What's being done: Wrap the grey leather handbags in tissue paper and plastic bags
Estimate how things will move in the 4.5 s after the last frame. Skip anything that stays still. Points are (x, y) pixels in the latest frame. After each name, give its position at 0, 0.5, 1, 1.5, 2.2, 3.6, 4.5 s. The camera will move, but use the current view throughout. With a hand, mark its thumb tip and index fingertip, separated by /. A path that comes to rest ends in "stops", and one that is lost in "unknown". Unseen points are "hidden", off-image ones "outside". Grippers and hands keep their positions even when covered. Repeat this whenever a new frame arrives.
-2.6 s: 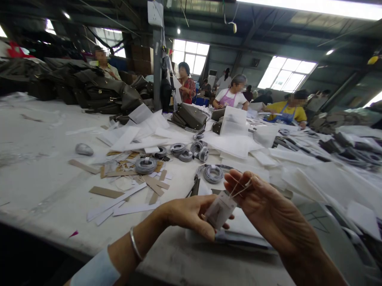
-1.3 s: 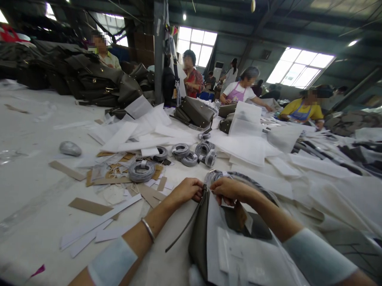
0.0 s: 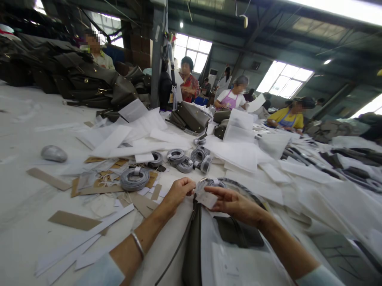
paper hang tag with string: (207, 197) (196, 186) (192, 193) (197, 194) (192, 192) (207, 234) hidden
grey handbag wrapped in white paper: (227, 246) (227, 246) (227, 246) (227, 246) (227, 246) (227, 246) (237, 258)
left hand: (197, 183)/(194, 190) (198, 183)/(191, 189) (194, 180)/(192, 185) (192, 186)/(198, 186) (195, 186)/(186, 190) (201, 214)/(197, 218) (221, 228)/(217, 216)
right hand: (218, 209)/(205, 190) (197, 187)/(199, 189) (189, 191)/(194, 196) (193, 189)/(192, 185) (191, 185)/(191, 191) (282, 260)/(271, 259) (278, 253)/(267, 255)

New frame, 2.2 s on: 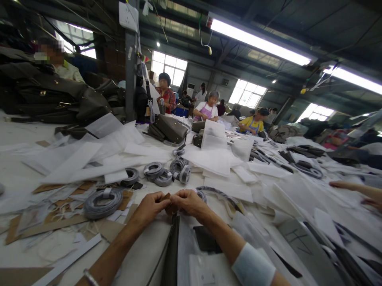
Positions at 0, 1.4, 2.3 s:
paper hang tag with string: (171, 207) (183, 248) hidden
grey handbag wrapped in white paper: (200, 253) (200, 253) (215, 267)
left hand: (173, 199)/(164, 206) (174, 229)/(174, 234) (199, 239)/(196, 228)
right hand: (169, 199)/(170, 205) (247, 255)/(241, 258) (250, 251)/(241, 256)

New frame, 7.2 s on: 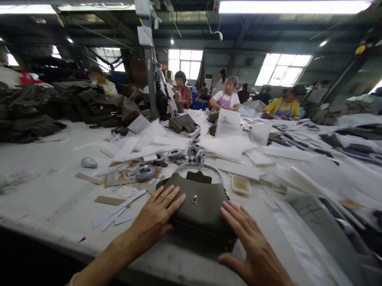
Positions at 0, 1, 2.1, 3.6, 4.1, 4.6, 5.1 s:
white tissue paper sheet: hidden hidden hidden (224, 147) (222, 146) (223, 147) (206, 201)
left hand: (171, 222)/(188, 199) (193, 223)/(200, 210) (193, 252)/(200, 228) unknown
right hand: (226, 245)/(224, 209) (228, 232)/(206, 212) (200, 242)/(194, 207) (229, 153)/(229, 154) (224, 159)/(221, 153) (224, 150)/(225, 152) (213, 226)/(200, 224)

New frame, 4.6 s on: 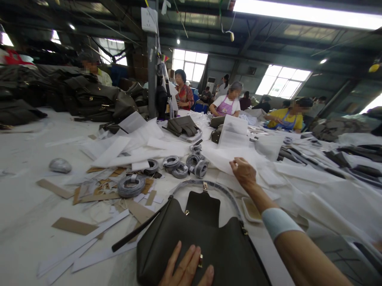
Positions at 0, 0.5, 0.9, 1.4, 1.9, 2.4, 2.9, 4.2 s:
grey leather handbag with gold clasp: (196, 250) (194, 257) (195, 263) (199, 272) stops
white tissue paper sheet: (230, 159) (211, 241) (210, 248) (204, 257) (203, 245) (206, 242) (208, 249) (204, 250)
right hand: (231, 162)/(232, 164) (221, 285)/(201, 278) outside/(189, 270) outside/(177, 285) (208, 262)/(204, 264) (201, 256)/(198, 262) (198, 261)/(196, 263) (197, 264)/(191, 259)

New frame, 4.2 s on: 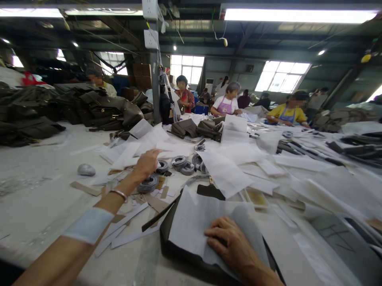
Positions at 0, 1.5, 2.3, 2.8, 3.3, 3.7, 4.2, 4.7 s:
white tissue paper sheet: (214, 229) (218, 230) (215, 230) (215, 224) (214, 228) (214, 229) (215, 230) (214, 237)
left hand: (164, 161)/(166, 157) (220, 250)/(215, 246) (220, 251)/(217, 224) (208, 219)/(207, 216) (211, 215)/(204, 207) (212, 214)/(203, 208) (214, 215)/(203, 207) (193, 206)/(199, 200)
right hand: (209, 240)/(204, 237) (226, 168)/(225, 156) (213, 199)/(212, 184) (211, 208)/(211, 212) (212, 200)/(214, 209) (215, 197)/(215, 199) (224, 193)/(220, 188) (213, 207)/(211, 210)

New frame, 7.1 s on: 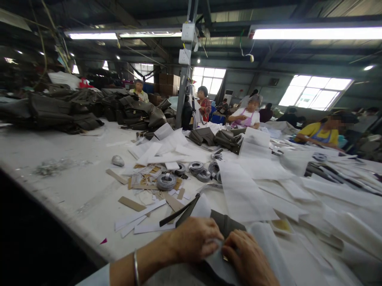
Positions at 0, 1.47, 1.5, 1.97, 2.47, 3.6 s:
grey leather handbag with gold clasp: (224, 242) (233, 253) (234, 253) (232, 244) stops
white tissue paper sheet: (230, 246) (242, 248) stops
white foam strip: hidden (247, 241) (247, 241) (229, 255) (225, 251) (228, 247)
right hand: (227, 246)/(227, 252) (281, 222)/(272, 214) (277, 224)/(269, 217) (238, 272)/(231, 244) (245, 283)/(239, 253) unknown

